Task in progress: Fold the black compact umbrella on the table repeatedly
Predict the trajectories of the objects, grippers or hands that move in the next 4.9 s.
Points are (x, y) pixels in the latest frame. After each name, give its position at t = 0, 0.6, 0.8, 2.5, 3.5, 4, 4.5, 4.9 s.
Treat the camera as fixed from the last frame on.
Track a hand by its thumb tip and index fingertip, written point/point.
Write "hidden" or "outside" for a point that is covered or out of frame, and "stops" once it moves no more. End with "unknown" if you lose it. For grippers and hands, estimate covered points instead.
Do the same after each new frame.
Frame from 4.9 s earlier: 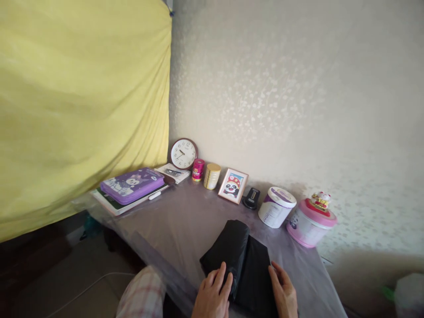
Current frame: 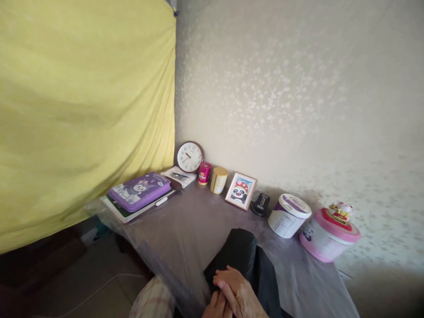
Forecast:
black compact umbrella: (241, 269) (240, 273) (241, 274) (241, 273) (242, 278) (242, 277) (237, 275) (237, 275)
left hand: (227, 304)/(233, 290) outside/(225, 290) (223, 317)/(227, 290) (222, 311)/(237, 290) (220, 317)/(233, 288) (219, 317)/(233, 289) (217, 317)/(230, 293) outside/(234, 288)
right hand: (223, 282)/(213, 280) (230, 283)/(221, 279) (229, 285)/(220, 284) (280, 292)/(279, 291) (278, 293)/(274, 292) (266, 265)/(262, 257) (236, 249)/(238, 243) (235, 251)/(237, 243)

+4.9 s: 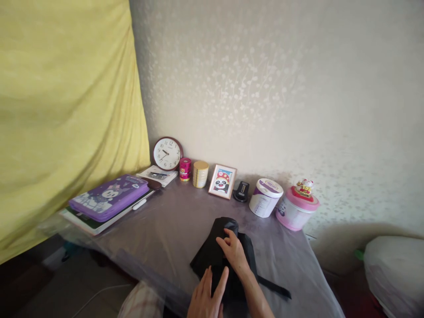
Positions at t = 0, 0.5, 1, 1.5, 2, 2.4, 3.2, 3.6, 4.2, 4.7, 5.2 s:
left hand: (206, 303)/(221, 271) (207, 304)/(220, 270) (207, 304)/(220, 271) (208, 303)/(219, 272) (202, 273)/(209, 266) (236, 265)/(242, 262) (218, 305)/(227, 262) (218, 306)/(226, 263) (214, 298)/(225, 265) (212, 289)/(218, 261) (211, 291)/(218, 261)
right hand: (219, 238)/(222, 230) (227, 252)/(222, 248) (234, 223)/(232, 215) (223, 262)/(214, 259) (214, 279)/(208, 268) (213, 288)/(205, 274) (266, 274)/(266, 269) (260, 267)/(259, 262) (256, 264)/(255, 262) (248, 262)/(240, 256) (245, 245)/(239, 237)

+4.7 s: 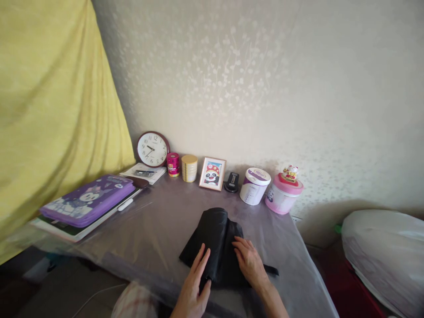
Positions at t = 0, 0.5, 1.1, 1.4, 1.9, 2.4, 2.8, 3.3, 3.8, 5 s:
right hand: (239, 248)/(232, 244) (237, 233)/(231, 226) (234, 283)/(230, 291) (251, 262)/(246, 259) (249, 247)/(244, 251) (244, 248)/(244, 254) (244, 240)/(243, 238) (239, 234)/(236, 230) (213, 224)/(216, 218) (207, 243)/(201, 241)

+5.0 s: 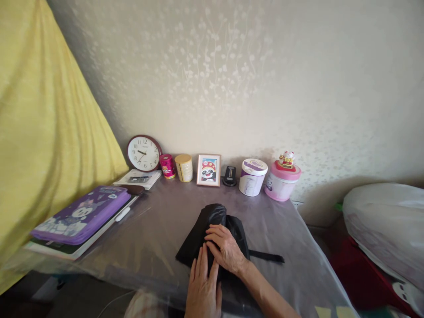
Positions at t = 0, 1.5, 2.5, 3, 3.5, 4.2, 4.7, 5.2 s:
left hand: (209, 285)/(218, 255) (205, 278)/(211, 249) (204, 278)/(211, 249) (204, 278)/(210, 249) (206, 278)/(204, 259) (205, 282)/(213, 254) stops
right hand: (209, 241)/(203, 240) (237, 265)/(229, 265) (242, 242)/(241, 239) (217, 224)/(217, 219) (201, 232)/(201, 221) (203, 234)/(198, 234) (209, 217)/(204, 214) (230, 240)/(222, 237)

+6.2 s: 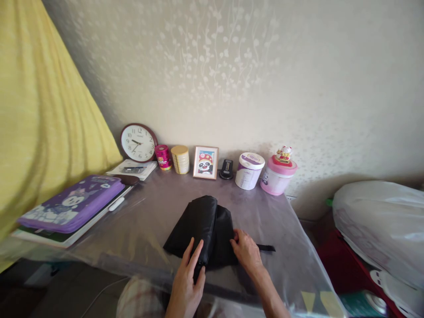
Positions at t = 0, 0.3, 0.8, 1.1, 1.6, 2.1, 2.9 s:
left hand: (198, 264)/(202, 241) (199, 264)/(202, 241) (199, 265)/(202, 241) (199, 265)/(201, 242) (199, 262)/(199, 240) (198, 265)/(198, 241) (198, 266)/(190, 246)
right hand: (234, 241)/(231, 233) (237, 238)/(231, 231) (234, 225)/(233, 222) (228, 221)/(227, 227) (228, 220)/(231, 229) (214, 209)/(213, 208) (197, 214)/(200, 208)

